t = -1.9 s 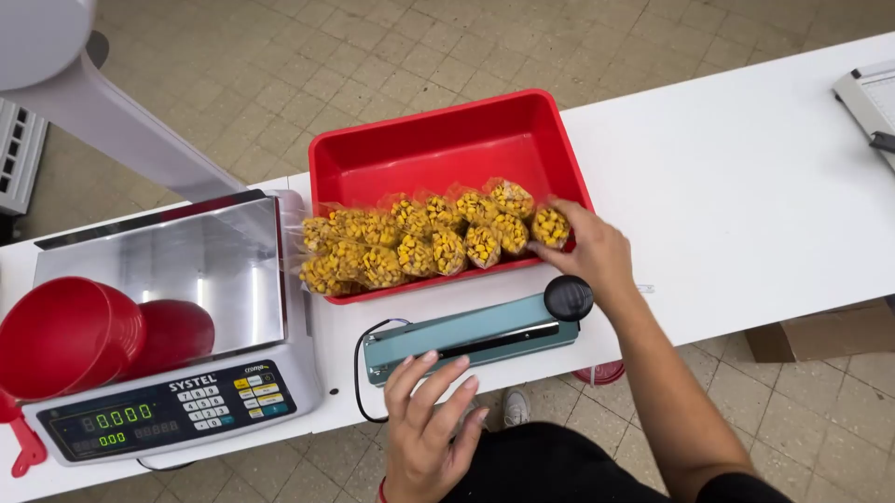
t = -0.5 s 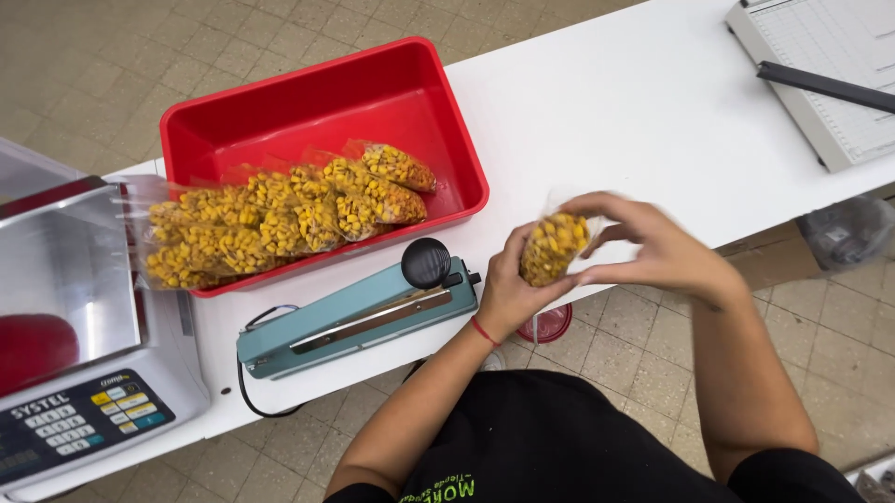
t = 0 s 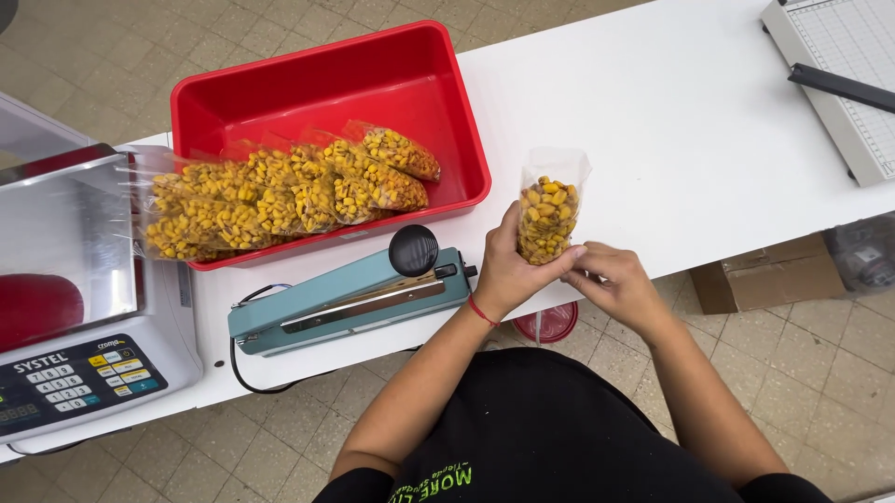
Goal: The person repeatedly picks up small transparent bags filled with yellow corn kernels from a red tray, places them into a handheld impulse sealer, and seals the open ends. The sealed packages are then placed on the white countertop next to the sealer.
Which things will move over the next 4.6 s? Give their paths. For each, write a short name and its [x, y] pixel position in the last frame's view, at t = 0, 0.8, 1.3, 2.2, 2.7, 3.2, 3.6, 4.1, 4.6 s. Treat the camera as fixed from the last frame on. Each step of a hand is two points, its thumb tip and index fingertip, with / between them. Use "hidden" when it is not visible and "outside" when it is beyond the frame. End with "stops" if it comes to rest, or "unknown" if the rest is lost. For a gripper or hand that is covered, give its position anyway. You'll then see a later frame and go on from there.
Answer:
small clear bag of corn kernels: [548, 217] [547, 261] [549, 266] [549, 271] [548, 276] [548, 282] [474, 360] [388, 353] [371, 353]
left hand: [576, 250]/[547, 210] [585, 277]/[545, 223] [564, 292]/[543, 225] [532, 257]/[530, 250] [540, 266]/[539, 259] [543, 282]/[543, 281] [482, 394]/[472, 301] [397, 361]/[404, 330] [359, 384]/[365, 376]
right hand: [557, 274]/[558, 277] [544, 296]/[551, 269] [557, 285]/[562, 240] [566, 267]/[574, 250] [570, 265]/[564, 261] [564, 278]/[563, 274] [478, 346]/[474, 342] [371, 286]/[376, 272] [365, 282]/[371, 284]

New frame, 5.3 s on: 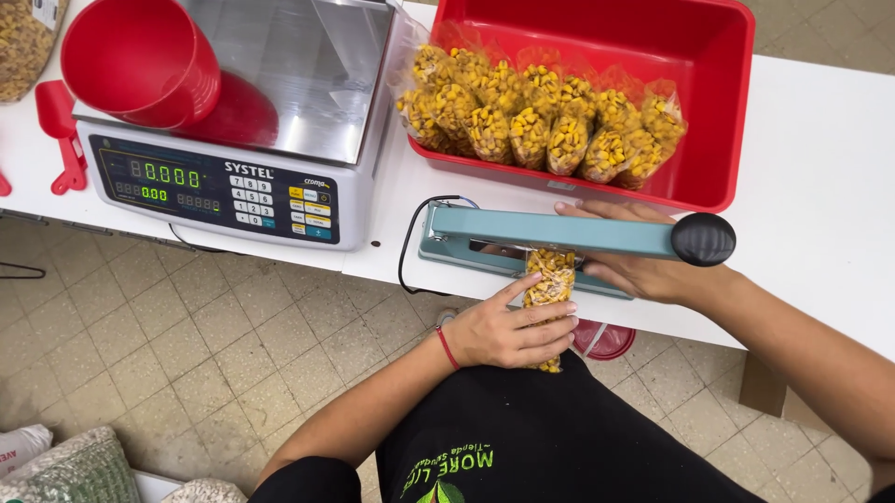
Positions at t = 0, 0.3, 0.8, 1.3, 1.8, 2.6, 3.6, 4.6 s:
small clear bag of corn kernels: [548, 300] [543, 299] [531, 302] [533, 295] [529, 298] [527, 303] [530, 303] [531, 295]
left hand: [561, 350]/[573, 339] [556, 349]/[570, 340] [544, 337]/[550, 330] [538, 353]/[552, 342] [542, 347]/[548, 334] [539, 352]/[549, 337] [538, 335]/[547, 335] [546, 332]/[551, 328]
right hand: [579, 265]/[574, 242] [570, 319]/[530, 245] [577, 297]/[551, 240] [572, 292]/[546, 232] [567, 290]/[538, 232] [569, 302]/[550, 218] [626, 240]/[634, 244] [630, 233]/[632, 245]

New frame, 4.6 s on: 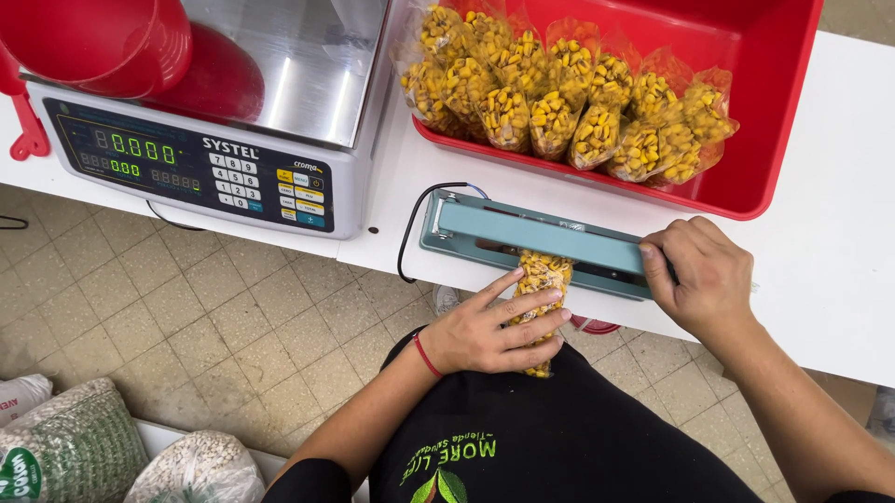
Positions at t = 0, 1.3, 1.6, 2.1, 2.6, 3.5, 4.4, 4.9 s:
left hand: [551, 345]/[559, 342] [550, 343]/[556, 347] [549, 349]/[558, 347] [549, 346]/[557, 346] [548, 361]/[559, 346] stops
right hand: [651, 240]/[651, 251] [652, 241]/[654, 252] [651, 249]/[661, 245] [694, 224]/[667, 212] [578, 294]/[549, 249] [601, 256]/[587, 197] [533, 232]/[532, 205] [583, 246]/[575, 233]

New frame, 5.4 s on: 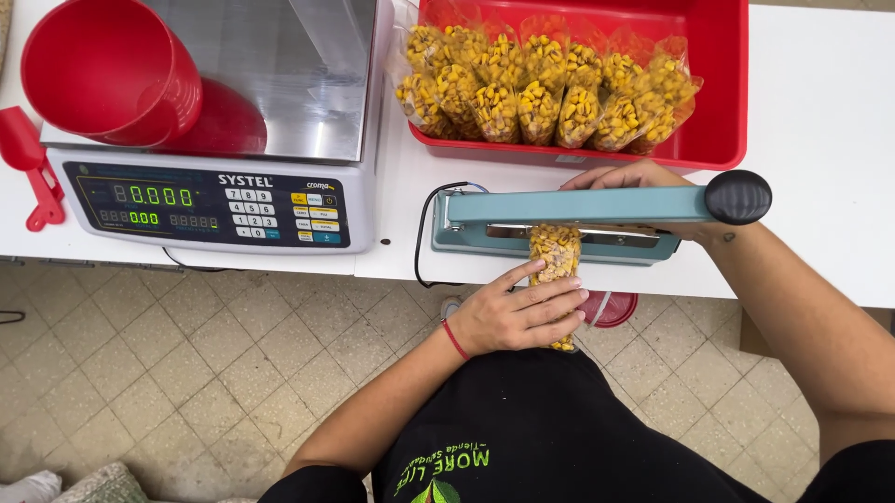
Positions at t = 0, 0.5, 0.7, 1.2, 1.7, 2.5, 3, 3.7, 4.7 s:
small clear bag of corn kernels: [555, 282] [562, 294] [583, 299] [676, 308] [779, 161] stops
small clear bag of corn kernels: [670, 78] [670, 78] [670, 78] [670, 78] [670, 78] [704, 66] [833, 270] [766, 265] [772, 265]
left hand: [571, 330]/[584, 317] [573, 342]/[582, 340] [593, 354]/[602, 351] [675, 369]/[699, 367] [617, 350]/[651, 355] [619, 329]/[647, 333] [771, 356]/[794, 281] [820, 272]/[824, 249] [820, 232]/[824, 232]
right hand: [595, 210]/[589, 212] [625, 224]/[598, 202] [679, 246]/[684, 228] [682, 315]/[674, 269] [793, 143]/[793, 140] [785, 33]/[781, 43] outside [831, 270]/[828, 273] [849, 267]/[837, 265]

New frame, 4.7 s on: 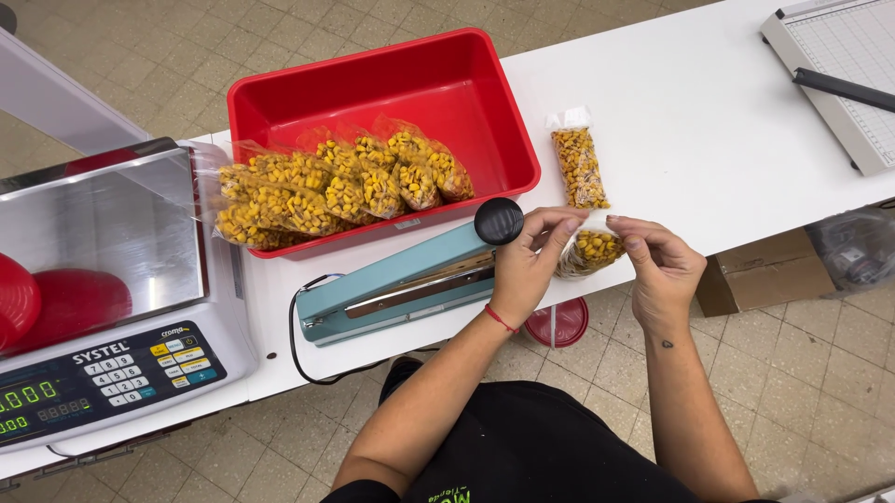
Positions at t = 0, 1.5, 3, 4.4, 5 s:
small clear bag of corn kernels: [592, 250] [492, 348] [427, 338] stops
left hand: [576, 218]/[582, 216] [468, 327]/[458, 336] [411, 335]/[429, 329] stops
right hand: [627, 233]/[623, 235] [492, 323]/[489, 320] [440, 313]/[421, 287] [437, 355]/[359, 299] [517, 177]/[469, 181]

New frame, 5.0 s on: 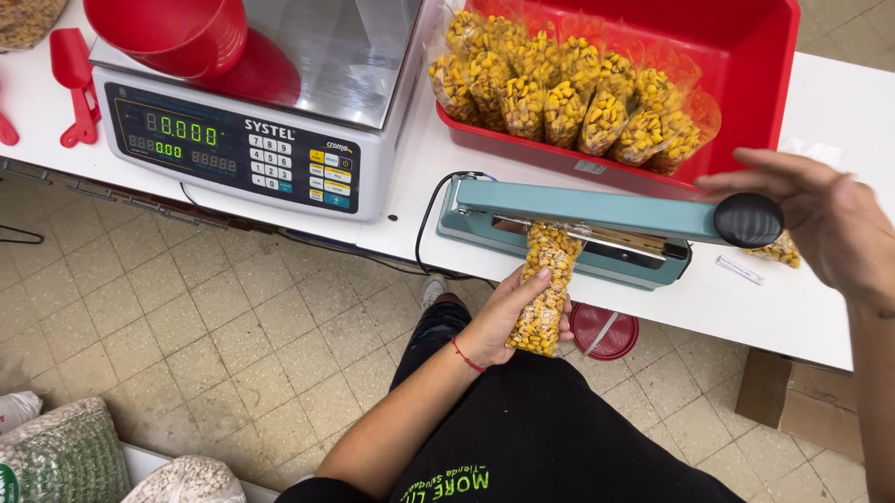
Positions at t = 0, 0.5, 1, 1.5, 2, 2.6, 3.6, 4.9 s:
right hand: [841, 181]/[737, 157] [664, 225]/[657, 213] [660, 221]/[648, 218] [662, 222]/[651, 218] [664, 221]/[652, 218] [662, 222]/[651, 218] [607, 314]/[617, 293] [582, 241]/[579, 225]

